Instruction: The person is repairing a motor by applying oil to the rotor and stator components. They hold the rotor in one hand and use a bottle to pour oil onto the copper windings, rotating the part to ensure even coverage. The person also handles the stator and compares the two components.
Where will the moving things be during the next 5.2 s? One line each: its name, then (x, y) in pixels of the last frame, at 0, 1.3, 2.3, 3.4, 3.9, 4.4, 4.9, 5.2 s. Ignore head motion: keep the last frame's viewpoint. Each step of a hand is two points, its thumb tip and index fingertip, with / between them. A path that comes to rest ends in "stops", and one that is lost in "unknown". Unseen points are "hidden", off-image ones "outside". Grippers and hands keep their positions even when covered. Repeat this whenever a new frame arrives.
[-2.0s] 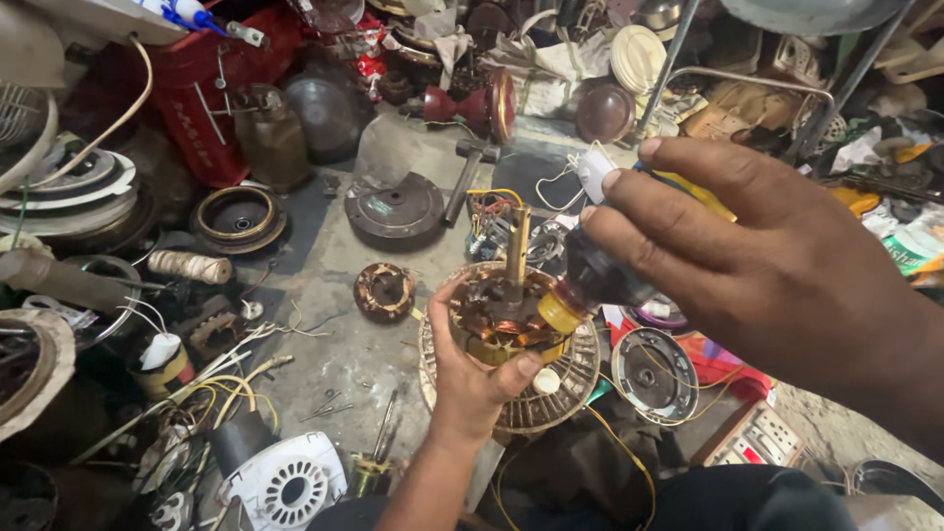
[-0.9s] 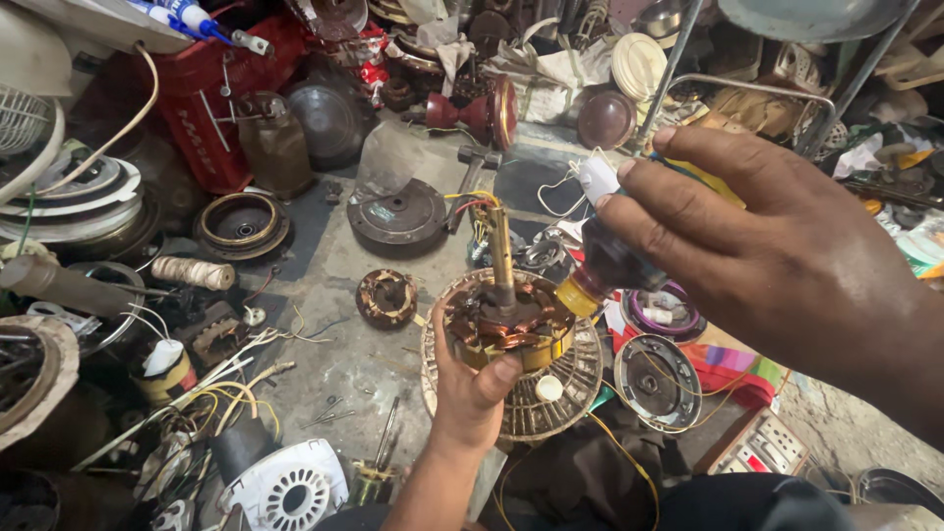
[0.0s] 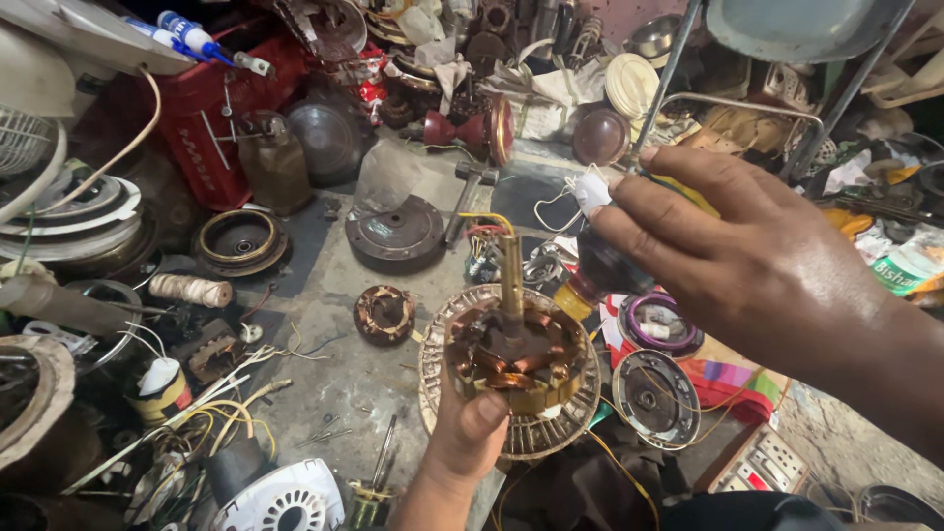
copper-wound motor rotor with shaft: (515, 354) (545, 342) (521, 374) (512, 380) (444, 369) (447, 359) (457, 356) (456, 360)
oil bottle with yellow neck and blue label: (617, 254) (674, 412) (606, 349) (606, 349) (606, 349) (595, 332) (528, 268) (512, 267)
left hand: (500, 400)/(513, 306) (589, 386)/(515, 296) (540, 399)/(490, 368) (443, 351)/(474, 339) (370, 361)/(433, 324) (373, 346)/(442, 323) (383, 347)/(436, 331) (381, 346)/(449, 321)
right hand: (661, 273)/(599, 208) (648, 435)/(674, 394) (575, 445)/(571, 384) (555, 343)/(518, 346) (573, 380)/(551, 375) (565, 348)/(604, 316) (554, 297)/(526, 232) (548, 289)/(504, 230)

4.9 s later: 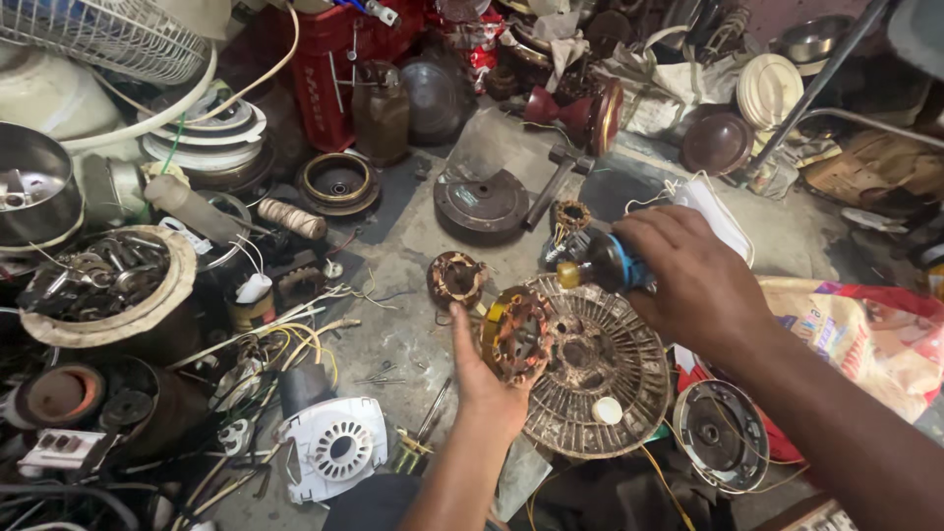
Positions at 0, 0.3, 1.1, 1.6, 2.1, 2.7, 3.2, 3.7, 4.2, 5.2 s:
oil bottle with yellow neck and blue label: (612, 263) (597, 258) (589, 254) (587, 253) (586, 252) (584, 246) (570, 250) (559, 256) (550, 263) (540, 288)
left hand: (451, 310)/(501, 307) (450, 309)/(515, 300) (450, 312)/(514, 305) (451, 311)/(515, 305) (451, 311)/(516, 302) (452, 311)/(518, 303) (454, 311)/(520, 302) (455, 311)/(521, 302) (453, 311)/(520, 300) (446, 308)/(514, 298)
right hand: (631, 298)/(616, 226) (626, 289)/(594, 220) (627, 264)/(586, 215) (627, 259)/(584, 212) (627, 268)/(583, 212) (622, 264)/(581, 207) (610, 259)/(564, 208) (607, 262)/(554, 215) (599, 267)/(547, 217) (591, 292)/(539, 244)

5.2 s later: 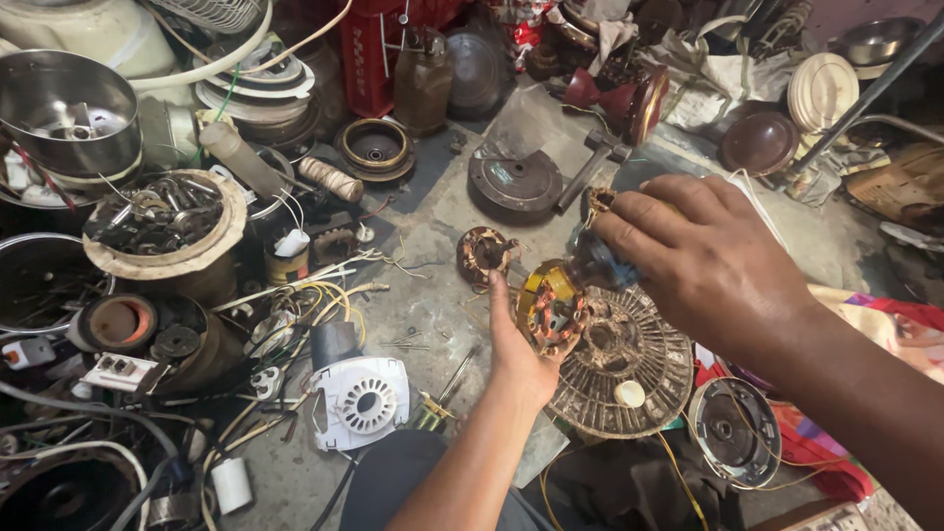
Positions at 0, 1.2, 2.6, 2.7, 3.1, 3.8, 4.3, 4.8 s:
oil bottle with yellow neck and blue label: (602, 258) (603, 281) (619, 284) (621, 282) (639, 271) (646, 246) (639, 236) (633, 236)
left hand: (488, 276)/(553, 274) (478, 275)/(542, 268) (474, 275)/(530, 261) (474, 275)/(528, 261) (475, 273)/(539, 265) (485, 272)/(563, 265) (489, 276)/(562, 273) (490, 277)/(563, 275)
right hand: (648, 269)/(602, 215) (648, 293)/(601, 237) (664, 296)/(619, 244) (667, 298)/(622, 242) (686, 290)/(645, 233) (698, 270)/(657, 203) (696, 245)/(652, 188) (693, 238)/(645, 184)

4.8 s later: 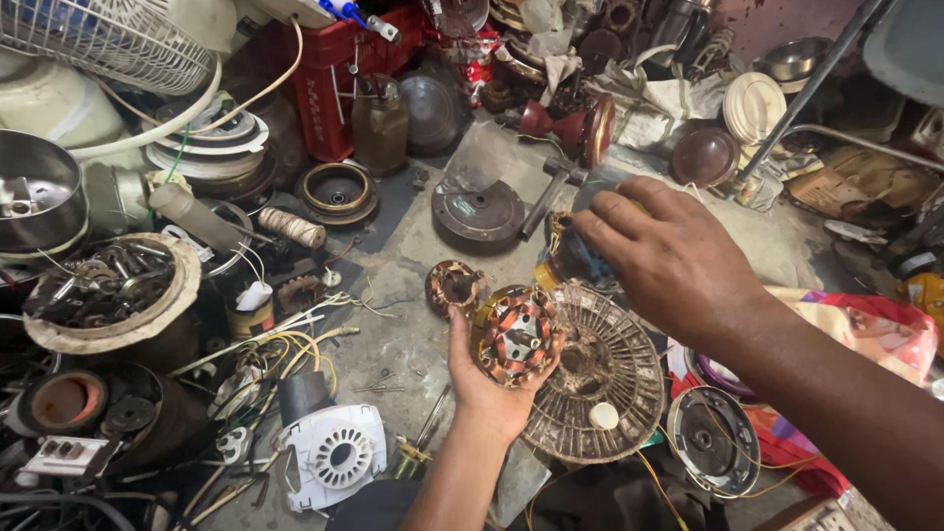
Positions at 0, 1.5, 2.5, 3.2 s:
copper-wound motor rotor with shaft: (516, 336) (513, 333) (498, 333) (437, 294)
oil bottle with yellow neck and blue label: (583, 258) (590, 261) (603, 323) (563, 282)
left hand: (449, 311)/(521, 301) (445, 309)/(512, 294) (434, 308)/(520, 299) (403, 299)/(437, 288)
right hand: (631, 258)/(581, 211) (635, 283)/(590, 222) (581, 347)/(622, 307) outside

